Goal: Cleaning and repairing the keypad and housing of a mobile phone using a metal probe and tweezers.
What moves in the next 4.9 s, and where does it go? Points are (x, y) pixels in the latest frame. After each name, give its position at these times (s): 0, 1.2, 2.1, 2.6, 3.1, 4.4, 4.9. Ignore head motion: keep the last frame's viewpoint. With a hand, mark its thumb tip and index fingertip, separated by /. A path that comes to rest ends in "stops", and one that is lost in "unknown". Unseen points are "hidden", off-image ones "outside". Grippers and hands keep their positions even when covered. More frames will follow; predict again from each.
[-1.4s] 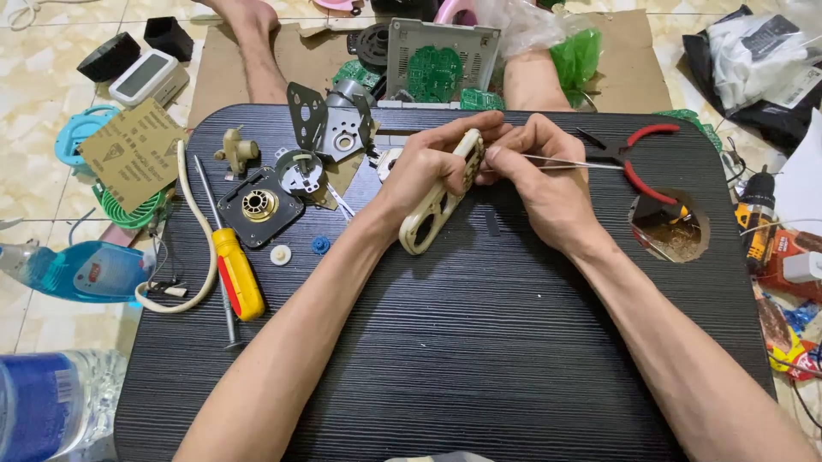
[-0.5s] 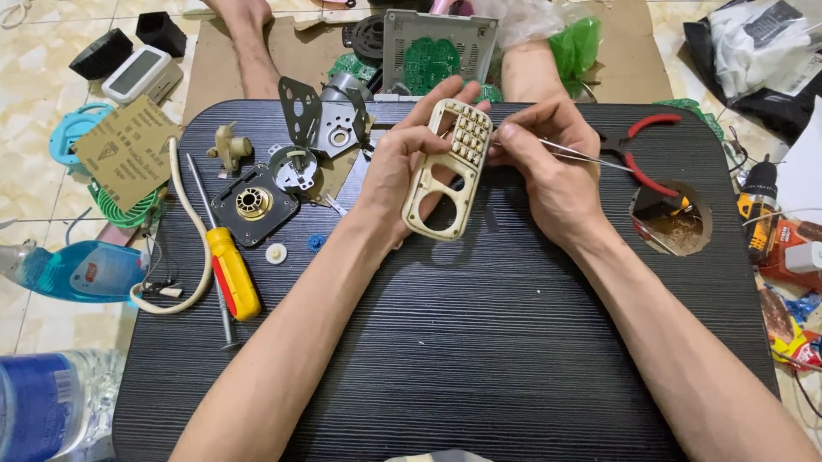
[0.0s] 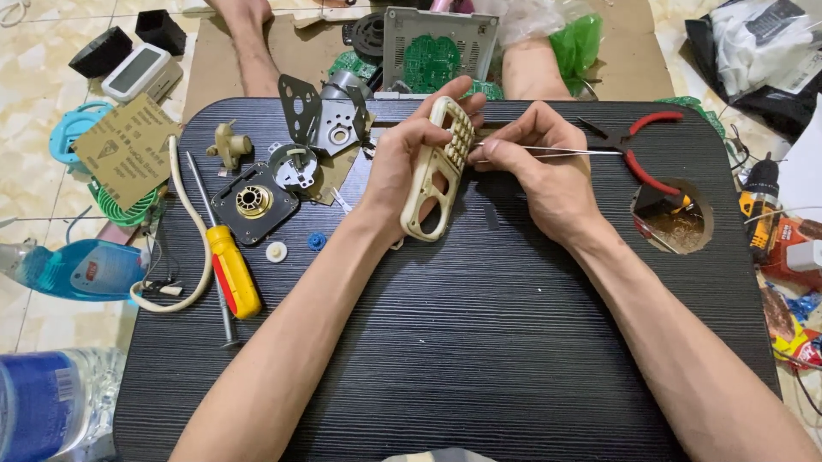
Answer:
cream phone housing with keypad: (439, 168) (448, 187) stops
left hand: (441, 139)/(471, 80) (457, 110)/(476, 101) (457, 107)/(479, 105) stops
right hand: (491, 145)/(506, 141) (483, 154)/(495, 142) (483, 153)/(503, 163) (474, 158)/(498, 169) (476, 161)/(501, 175) stops

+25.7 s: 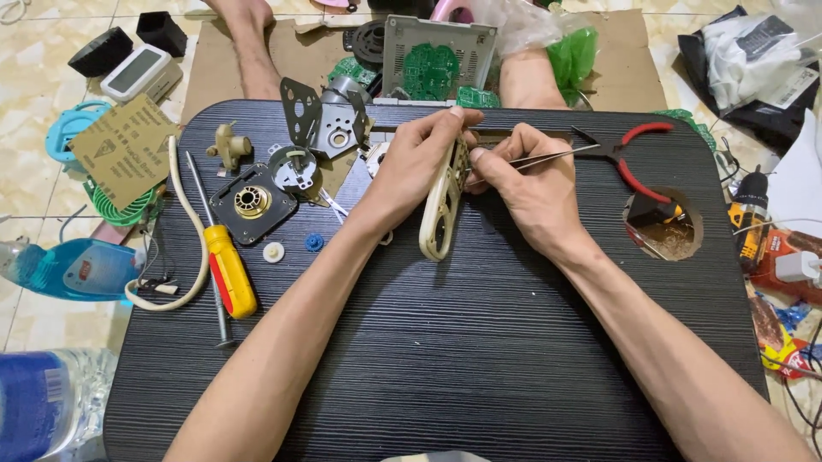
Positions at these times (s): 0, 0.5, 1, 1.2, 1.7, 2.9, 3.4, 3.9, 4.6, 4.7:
cream phone housing with keypad: (443, 193) (442, 193) (445, 193) (446, 194) (446, 194) (441, 203) (440, 199) (465, 212) (474, 218) (474, 217)
metal tweezers: (532, 159) (536, 159) (537, 160) (537, 160) (535, 162) (534, 161) (534, 162) (532, 166) (540, 190) (540, 190)
left hand: (460, 111)/(484, 121) (459, 112)/(481, 118) (464, 112)/(486, 120) (466, 111)/(487, 120) (469, 109)/(490, 121) (456, 132)/(457, 130) (449, 187)/(475, 133) (455, 190)/(449, 148) (452, 190)/(458, 158) (450, 190)/(458, 157)
right hand: (474, 157)/(493, 179) (474, 159)/(496, 181) (476, 149)/(494, 168) (475, 149)/(494, 171) (475, 153)/(496, 176) (468, 172)/(474, 156) (467, 173)/(473, 158) (468, 178)/(476, 162) (493, 169)/(504, 166) (495, 168)/(506, 166)

